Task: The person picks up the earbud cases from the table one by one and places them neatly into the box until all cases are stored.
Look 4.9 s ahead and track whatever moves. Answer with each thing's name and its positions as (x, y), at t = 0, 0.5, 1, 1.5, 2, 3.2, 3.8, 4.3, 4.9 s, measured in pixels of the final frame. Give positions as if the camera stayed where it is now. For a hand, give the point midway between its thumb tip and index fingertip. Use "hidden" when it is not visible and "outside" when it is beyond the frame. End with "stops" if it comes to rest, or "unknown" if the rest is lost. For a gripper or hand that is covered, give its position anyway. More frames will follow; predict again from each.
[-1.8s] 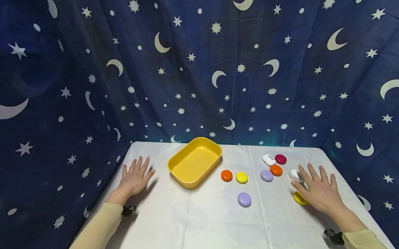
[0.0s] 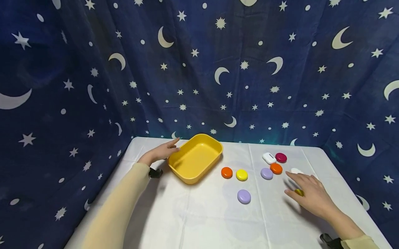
yellow plastic box: (195, 159) (195, 159) (195, 159) (194, 164) (193, 174) (195, 178) stops
round yellow earbud case: (300, 194) (300, 194) (300, 194) (300, 194) (300, 194) (300, 194) (300, 195) (300, 195) (281, 179)
left hand: (180, 144) (180, 146) (180, 149) (177, 158) (175, 171) stops
right hand: (288, 183) (301, 192) (302, 195) (304, 196) (305, 196) (303, 195) (303, 196) (303, 195) (284, 180)

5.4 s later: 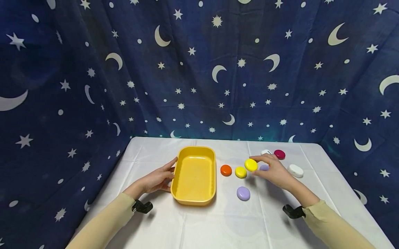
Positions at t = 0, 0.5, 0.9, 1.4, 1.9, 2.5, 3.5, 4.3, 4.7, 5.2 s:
round yellow earbud case: (251, 165) (226, 162) (210, 161) (201, 167) (199, 173) (199, 177) stops
right hand: (253, 166) (227, 163) (212, 163) (202, 169) (200, 175) (199, 174) (245, 160) (290, 161) (299, 165) (301, 170)

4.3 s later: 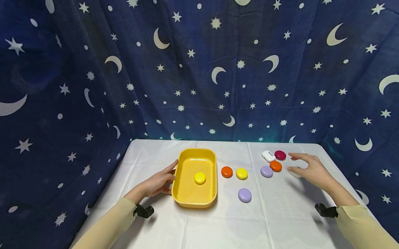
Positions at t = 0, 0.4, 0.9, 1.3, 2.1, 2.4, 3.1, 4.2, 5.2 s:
white oval earbud case: (296, 172) (296, 172) (296, 172) (297, 171) (296, 171) (296, 168) (269, 159) (221, 157) (192, 168)
right hand: (291, 162) (300, 165) (302, 171) (301, 173) (301, 173) (299, 170) (272, 160) (223, 159) (193, 171)

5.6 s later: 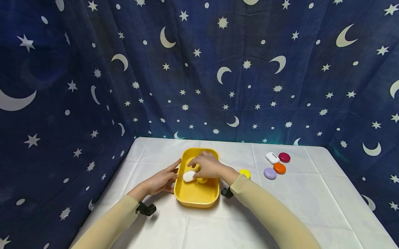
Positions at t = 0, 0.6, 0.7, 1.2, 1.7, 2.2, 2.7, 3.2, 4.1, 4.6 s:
right hand: (192, 173) (203, 165) (206, 164) (231, 159) (263, 156) (281, 159) (284, 167) (283, 169) (283, 170) (280, 164)

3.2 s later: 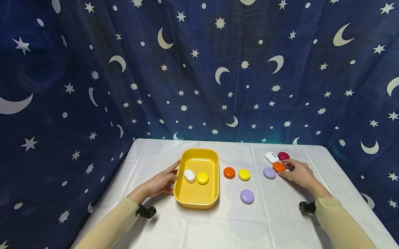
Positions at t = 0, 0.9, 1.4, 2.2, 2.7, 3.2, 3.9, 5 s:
round orange earbud case: (279, 167) (280, 168) (277, 162) (240, 163) (220, 167) (209, 176) (207, 190) (207, 190)
right hand: (283, 169) (283, 170) (280, 163) (242, 165) (221, 170) (211, 178) (214, 171) (246, 160)

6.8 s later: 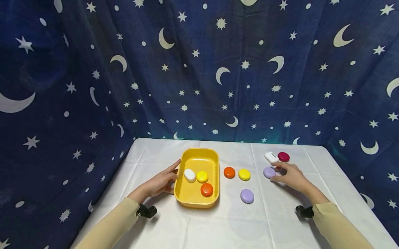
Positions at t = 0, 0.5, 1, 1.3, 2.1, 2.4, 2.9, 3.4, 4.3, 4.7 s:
round lavender earbud case: (269, 172) (269, 172) (269, 172) (268, 171) (235, 162) (224, 162) (206, 174) (197, 182) (195, 187) (195, 187)
right hand: (273, 172) (272, 174) (271, 175) (269, 173) (237, 164) (225, 163) (206, 177) (198, 183) (218, 168) (234, 164)

